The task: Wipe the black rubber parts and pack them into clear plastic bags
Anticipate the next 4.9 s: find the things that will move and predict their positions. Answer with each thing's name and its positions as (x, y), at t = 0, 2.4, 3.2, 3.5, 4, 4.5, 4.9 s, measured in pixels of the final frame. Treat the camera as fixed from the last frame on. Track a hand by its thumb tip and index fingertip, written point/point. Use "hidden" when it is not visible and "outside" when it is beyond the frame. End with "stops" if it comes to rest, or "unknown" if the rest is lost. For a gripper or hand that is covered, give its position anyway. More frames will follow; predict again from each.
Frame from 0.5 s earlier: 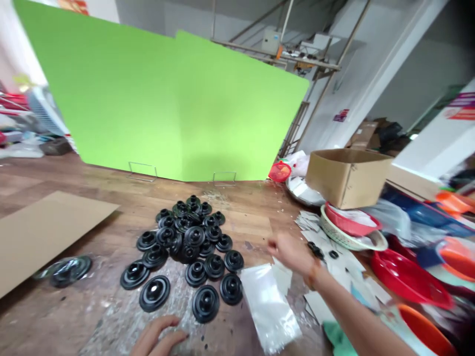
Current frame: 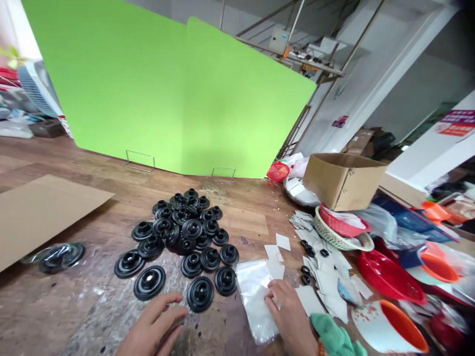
black rubber disc: (150, 283) (126, 272) (148, 301) (133, 335) (81, 283) (35, 298) (35, 298)
clear plastic bag: (258, 299) (144, 326) (137, 350) (139, 346) (77, 289) (33, 299) (33, 299)
left hand: (178, 330)/(188, 315) (137, 344)/(140, 337) (139, 299)/(139, 297) (121, 306)/(118, 316) (64, 279)/(57, 283) unknown
right hand: (272, 294)/(267, 299) (129, 271)/(140, 258) (152, 304)/(152, 287) (149, 299)/(141, 301) (216, 287)/(210, 290) (264, 292)/(260, 295) (267, 292)/(265, 293)

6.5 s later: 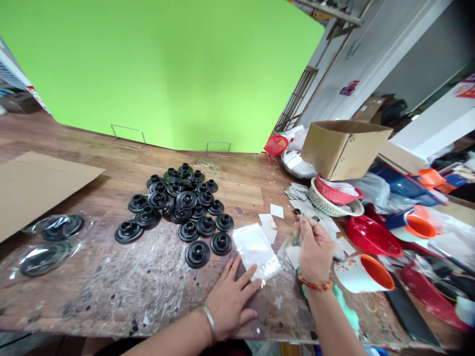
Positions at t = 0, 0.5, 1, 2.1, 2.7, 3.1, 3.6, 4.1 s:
black rubber disc: (197, 254) (197, 254) (197, 254) (191, 260) (162, 283) (141, 314) outside (88, 335)
clear plastic bag: (291, 247) (201, 295) (175, 305) (148, 327) (143, 334) outside outside outside
left hand: (255, 316)/(263, 279) (194, 266)/(198, 265) (174, 271)/(176, 278) (137, 322)/(138, 330) (150, 311)/(159, 307) (117, 318)/(121, 320) outside (72, 323)/(80, 320)
right hand: (299, 225)/(293, 221) (211, 267)/(214, 283) (177, 276)/(183, 289) (197, 257)/(182, 249) (159, 289)/(161, 277) (140, 321)/(149, 290) outside (80, 348)/(104, 328)

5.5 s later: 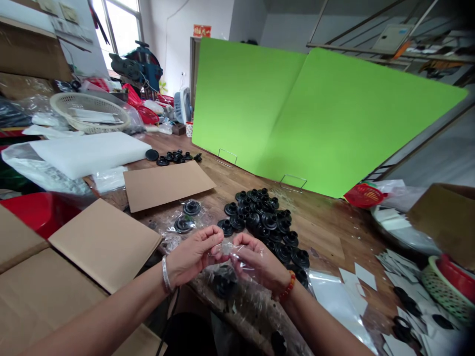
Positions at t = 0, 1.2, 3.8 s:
handful of small black rubber parts: (162, 158) (161, 148) (349, 199)
handful of small black rubber parts: (184, 157) (184, 157) (352, 226)
left hand: (226, 233)/(221, 241) (160, 155)/(151, 147) (339, 222)/(337, 220)
right hand: (235, 247)/(236, 250) (212, 163)/(212, 158) (350, 228)/(349, 225)

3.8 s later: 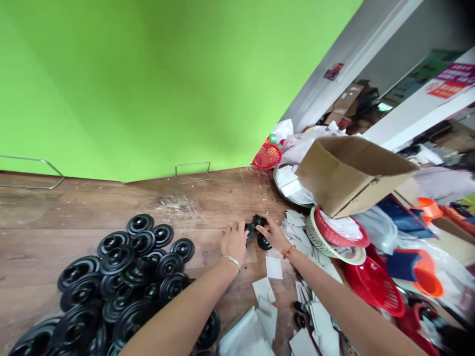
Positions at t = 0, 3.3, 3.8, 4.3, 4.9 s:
handful of small black rubber parts: (261, 225) hidden (256, 210) stops
handful of small black rubber parts: hidden hidden hidden outside (253, 265)
right hand: (260, 226)/(259, 216) outside outside (77, 197)/(68, 199) (291, 253)/(282, 245)

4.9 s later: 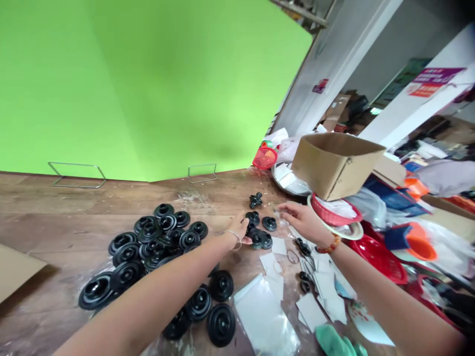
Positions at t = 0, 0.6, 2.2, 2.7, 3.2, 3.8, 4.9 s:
handful of small black rubber parts: (257, 238) (253, 257) stops

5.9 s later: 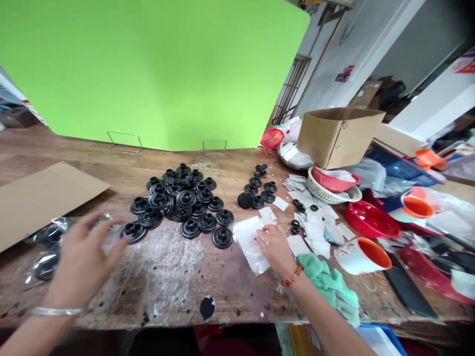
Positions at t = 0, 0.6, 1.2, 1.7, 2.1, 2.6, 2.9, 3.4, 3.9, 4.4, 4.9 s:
black rubber disc: (104, 224) (94, 228) stops
black rubber disc: (223, 237) (223, 237) (223, 237) (223, 237) (223, 237) (223, 237) (223, 237) (223, 237) (222, 227) (212, 258) (210, 271)
clear plastic bag: hidden hidden (254, 245) (250, 254) (225, 262) (222, 296) (218, 300) (208, 306) (197, 277) (204, 297) (207, 292)
stack of clear plastic bags: (252, 244) (252, 233) (254, 246) stops
right hand: (259, 237)/(256, 238) (259, 245)/(254, 243) (268, 235)/(266, 238) (258, 251)/(253, 246) (229, 271)/(227, 255) (214, 268)/(214, 262) (212, 271)/(213, 269) (217, 258)/(226, 288) (222, 232)/(219, 223) (215, 245)/(213, 254) (216, 257)/(216, 259)

